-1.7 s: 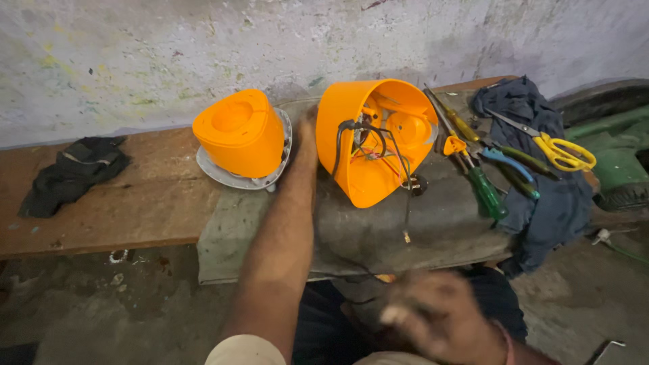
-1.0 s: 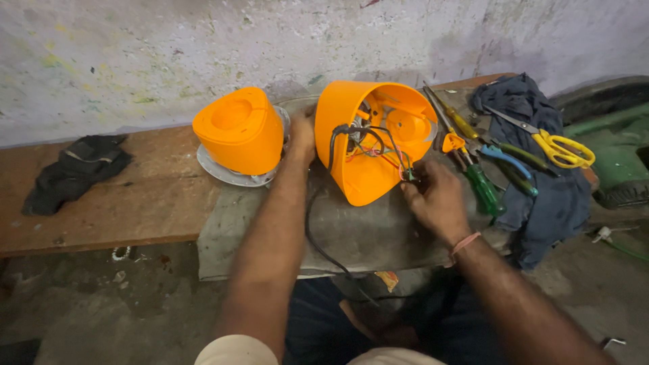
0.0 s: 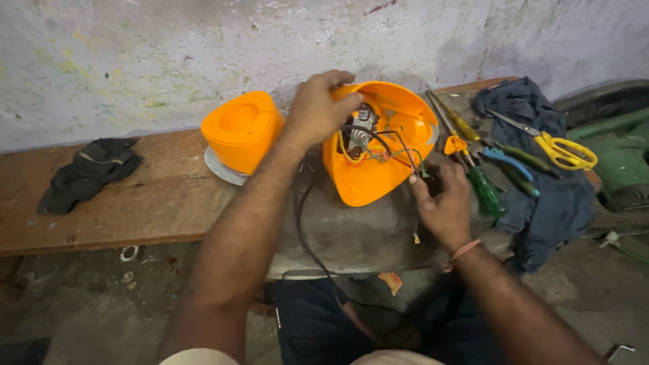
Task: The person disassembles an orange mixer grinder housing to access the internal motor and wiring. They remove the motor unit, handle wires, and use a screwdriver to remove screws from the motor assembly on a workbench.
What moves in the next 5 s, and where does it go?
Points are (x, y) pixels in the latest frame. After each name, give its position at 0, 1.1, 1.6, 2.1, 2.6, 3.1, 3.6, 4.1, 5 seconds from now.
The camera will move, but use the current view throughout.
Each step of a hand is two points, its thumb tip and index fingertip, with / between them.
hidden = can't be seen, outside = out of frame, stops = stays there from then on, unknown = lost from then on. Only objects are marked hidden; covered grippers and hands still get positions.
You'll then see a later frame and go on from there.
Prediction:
orange mixer housing with motor: (379, 141) (372, 123) (371, 122) (376, 130) (375, 125) (374, 124) (370, 124) (370, 125) (363, 120)
yellow-handled screwdriver: (457, 121) (457, 121) (457, 121) (457, 121) (457, 121) (457, 121) (451, 118) (461, 108) (385, 151)
black rotary switch with colored wires: (426, 174) (384, 199) stops
left hand: (360, 96)/(351, 75) (329, 77)/(327, 73) (332, 70)/(315, 62) (349, 97)/(352, 78) (351, 110)/(350, 105) (362, 113)/(359, 110) (361, 121)/(362, 113) stops
right hand: (411, 180)/(427, 167) (363, 178)/(360, 155) (413, 160)/(420, 155) (445, 141)/(451, 136) (445, 142)/(451, 139) (451, 139)/(474, 134) (466, 131)/(480, 128) (476, 115)/(488, 114) (440, 146)/(453, 141)

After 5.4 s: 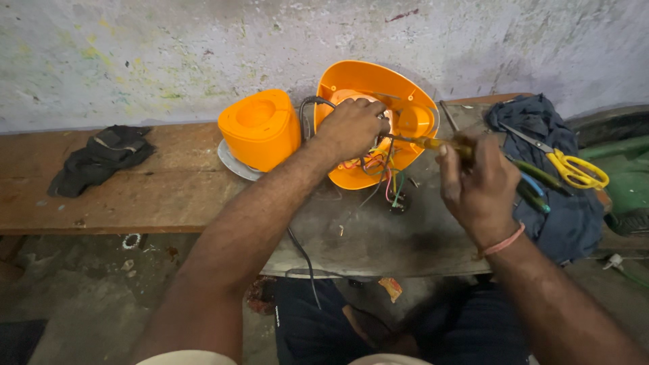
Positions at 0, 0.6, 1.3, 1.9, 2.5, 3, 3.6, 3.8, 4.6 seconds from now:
yellow-handled screwdriver: (434, 144) (410, 141) (418, 134) (401, 139) (406, 136) (401, 139) (401, 133) (397, 135) (392, 139)
left hand: (374, 135)/(381, 133) (374, 135)/(378, 132) (367, 140)/(382, 106) (372, 134)/(380, 125) stops
right hand: (446, 145)/(462, 142) (414, 154)/(424, 143) (428, 145)/(428, 134) (419, 147)/(416, 135) (425, 154)/(422, 130) (421, 152)/(419, 140) (410, 151)/(424, 110) (414, 140)/(422, 131) (414, 143)/(417, 135)

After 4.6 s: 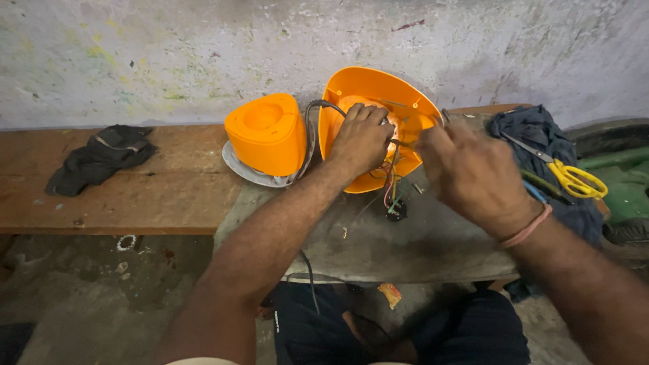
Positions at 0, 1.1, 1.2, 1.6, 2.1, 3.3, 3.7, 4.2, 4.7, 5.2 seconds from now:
yellow-handled screwdriver: (414, 147) (526, 133) (498, 162) (470, 164) (487, 167) stops
right hand: (424, 150)/(427, 142) (523, 159)/(537, 163) (503, 173)/(510, 166) (460, 166)/(469, 157) (390, 143)/(398, 126) (402, 251)/(403, 242) (434, 170)/(440, 161) (407, 182)/(425, 159) (405, 186)/(424, 157) (403, 187)/(422, 157)

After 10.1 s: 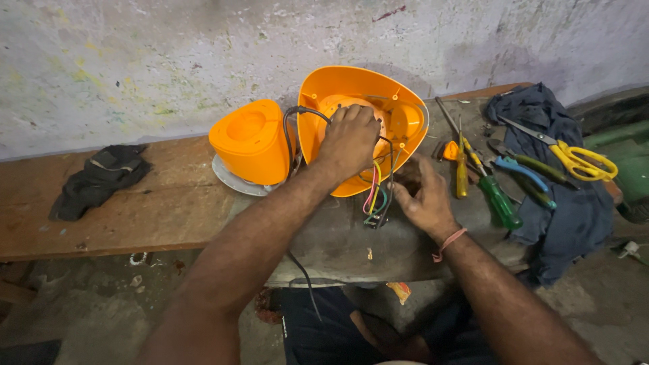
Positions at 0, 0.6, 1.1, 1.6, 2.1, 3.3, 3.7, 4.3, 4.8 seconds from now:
yellow-handled screwdriver: (461, 167) (461, 167) (461, 167) (461, 167) (461, 167) (426, 164) (402, 179) (399, 178) (385, 167)
right hand: (393, 186)/(403, 157) (392, 187)/(404, 156) (391, 187)/(402, 159) (393, 187)/(404, 157) (395, 186)/(402, 160) (441, 189)/(444, 176) (413, 198)/(412, 186) (408, 200)/(411, 186) (406, 198)/(395, 179)

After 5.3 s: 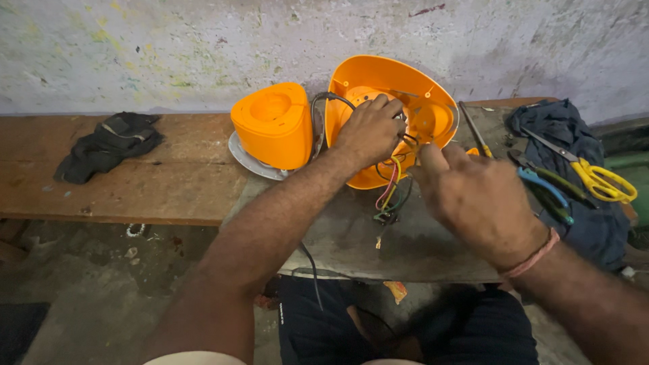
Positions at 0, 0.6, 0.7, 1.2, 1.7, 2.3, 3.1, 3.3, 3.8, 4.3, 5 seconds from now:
orange mixer housing with motor: (389, 121) (390, 120) (389, 122) (392, 121) (398, 120) (392, 123) (397, 126) (398, 126) (402, 130) stops
yellow-handled screwdriver: (417, 154) (421, 148) (421, 151) (424, 147) (562, 125) (491, 181) stops
black rotary switch with colored wires: (385, 217) (385, 217) (385, 217) (385, 217) (385, 217) (401, 203) (360, 218) (337, 217) (360, 224) (393, 224) (448, 182)
left hand: (397, 137)/(399, 133) (393, 138)/(399, 127) (394, 140)/(400, 128) (385, 130)/(401, 118) (371, 148)/(384, 131) (389, 137)/(376, 126) (323, 178)/(336, 171) (322, 211)/(329, 197) (317, 168)/(324, 185) (334, 162)/(347, 165) (306, 132)/(301, 121)
right hand: (419, 174)/(434, 167) (433, 159)/(440, 158) (425, 172)/(448, 173) (436, 161)/(435, 142) (577, 154)/(586, 147) (432, 181)/(433, 150) (420, 191)/(423, 163) (419, 190)/(424, 162) (421, 192)/(427, 163) (423, 211)/(439, 187) (461, 192)/(446, 167)

